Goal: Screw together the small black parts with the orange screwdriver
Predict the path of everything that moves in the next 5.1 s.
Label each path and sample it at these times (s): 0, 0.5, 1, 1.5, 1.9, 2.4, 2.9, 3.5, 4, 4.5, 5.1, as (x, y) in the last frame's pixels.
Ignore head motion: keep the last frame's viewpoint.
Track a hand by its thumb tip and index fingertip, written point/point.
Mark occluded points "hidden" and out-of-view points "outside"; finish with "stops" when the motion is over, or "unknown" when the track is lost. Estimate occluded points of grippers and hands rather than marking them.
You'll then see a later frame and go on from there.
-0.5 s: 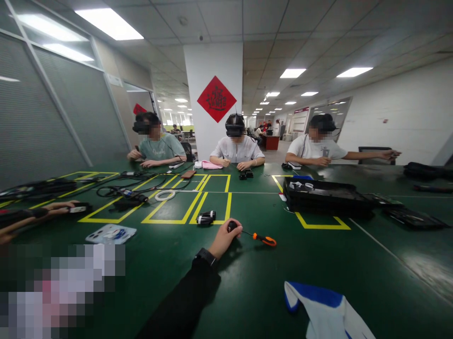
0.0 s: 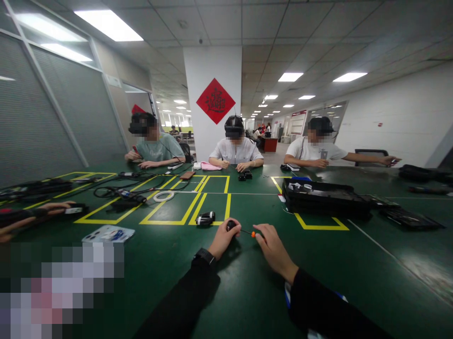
left hand: (240, 226)/(240, 225) (242, 227)/(241, 226) (241, 226)/(241, 225) (241, 226)/(241, 225) (241, 226)/(241, 225) (240, 225)/(241, 224) (235, 220)/(239, 224) (237, 223)/(238, 223) (235, 220)/(239, 223) (228, 217)/(237, 220) (235, 219)/(241, 224)
right hand: (257, 236)/(251, 229) (259, 239)/(256, 237) (260, 240)/(258, 238) (261, 239)/(259, 240) (261, 236)/(258, 240) (259, 240)/(257, 237) (260, 240)/(256, 239) (259, 241)/(256, 236) (262, 234)/(265, 228) (264, 230)/(262, 228) (264, 231)/(260, 229)

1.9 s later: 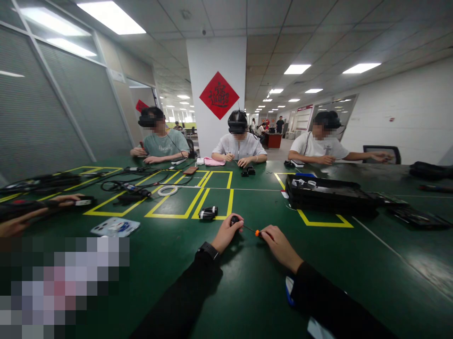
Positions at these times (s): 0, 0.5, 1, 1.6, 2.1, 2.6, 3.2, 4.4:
left hand: (244, 221)/(244, 221) (243, 221)/(244, 220) (238, 216)/(242, 220) (240, 219)/(241, 219) (238, 216)/(242, 219) (231, 213)/(240, 216) (238, 215)/(244, 220) (236, 214)/(239, 218)
right hand: (264, 232)/(260, 236) (262, 236)/(260, 233) (263, 236)/(259, 235) (262, 237)/(258, 232) (265, 230)/(268, 224) (267, 226)/(265, 224) (267, 227)/(263, 225) (272, 223)/(267, 225)

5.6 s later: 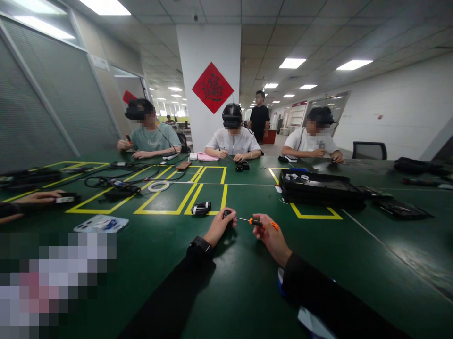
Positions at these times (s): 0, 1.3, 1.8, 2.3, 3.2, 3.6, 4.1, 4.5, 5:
right hand: (262, 218)/(256, 218) (259, 224)/(257, 221) (256, 223)/(253, 225) (252, 232)/(251, 223) (254, 232)/(250, 232) stops

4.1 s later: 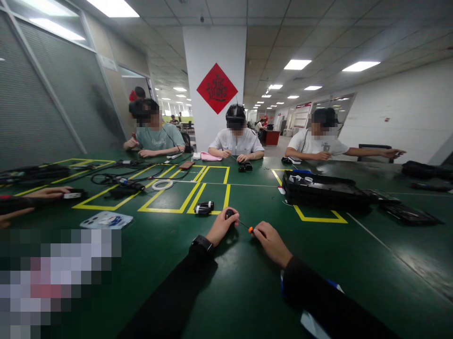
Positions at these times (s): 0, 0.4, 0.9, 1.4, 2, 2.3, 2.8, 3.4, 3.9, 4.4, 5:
left hand: (238, 214)/(238, 214) (238, 213)/(238, 214) (236, 212)/(238, 214) (238, 217)/(236, 207) (241, 220)/(239, 210) (242, 222)/(240, 213) (243, 222)/(239, 214) (242, 219)/(239, 214) stops
right hand: (256, 229)/(254, 236) (255, 231)/(253, 234) (256, 232)/(255, 233) (259, 230)/(255, 230) (257, 234)/(254, 230) (259, 229)/(256, 233) (257, 232)/(255, 230) (256, 232)/(252, 230) (256, 233)/(253, 230) (258, 234)/(254, 227) (259, 232)/(255, 227)

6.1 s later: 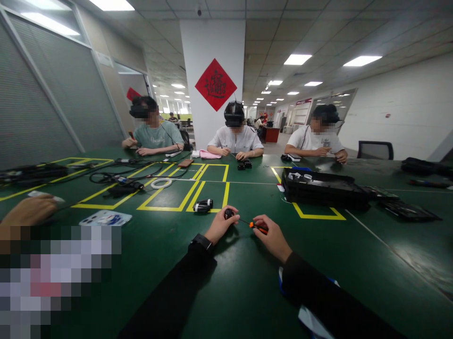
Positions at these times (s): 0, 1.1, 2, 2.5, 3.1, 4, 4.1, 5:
left hand: (239, 216)/(237, 212) (239, 216)/(237, 212) (238, 215)/(237, 212) (238, 214)/(237, 214) (227, 205)/(236, 211) (235, 210)/(237, 211) stops
right hand: (258, 230)/(254, 222) (258, 229)/(253, 228) (259, 231)/(255, 224) (264, 218)/(261, 216) (261, 221)/(258, 220) stops

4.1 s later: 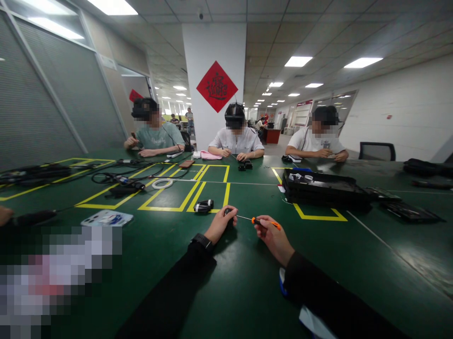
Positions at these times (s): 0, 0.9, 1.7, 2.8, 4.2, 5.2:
right hand: (262, 221)/(260, 220) (262, 223)/(260, 220) (259, 227)/(257, 220) stops

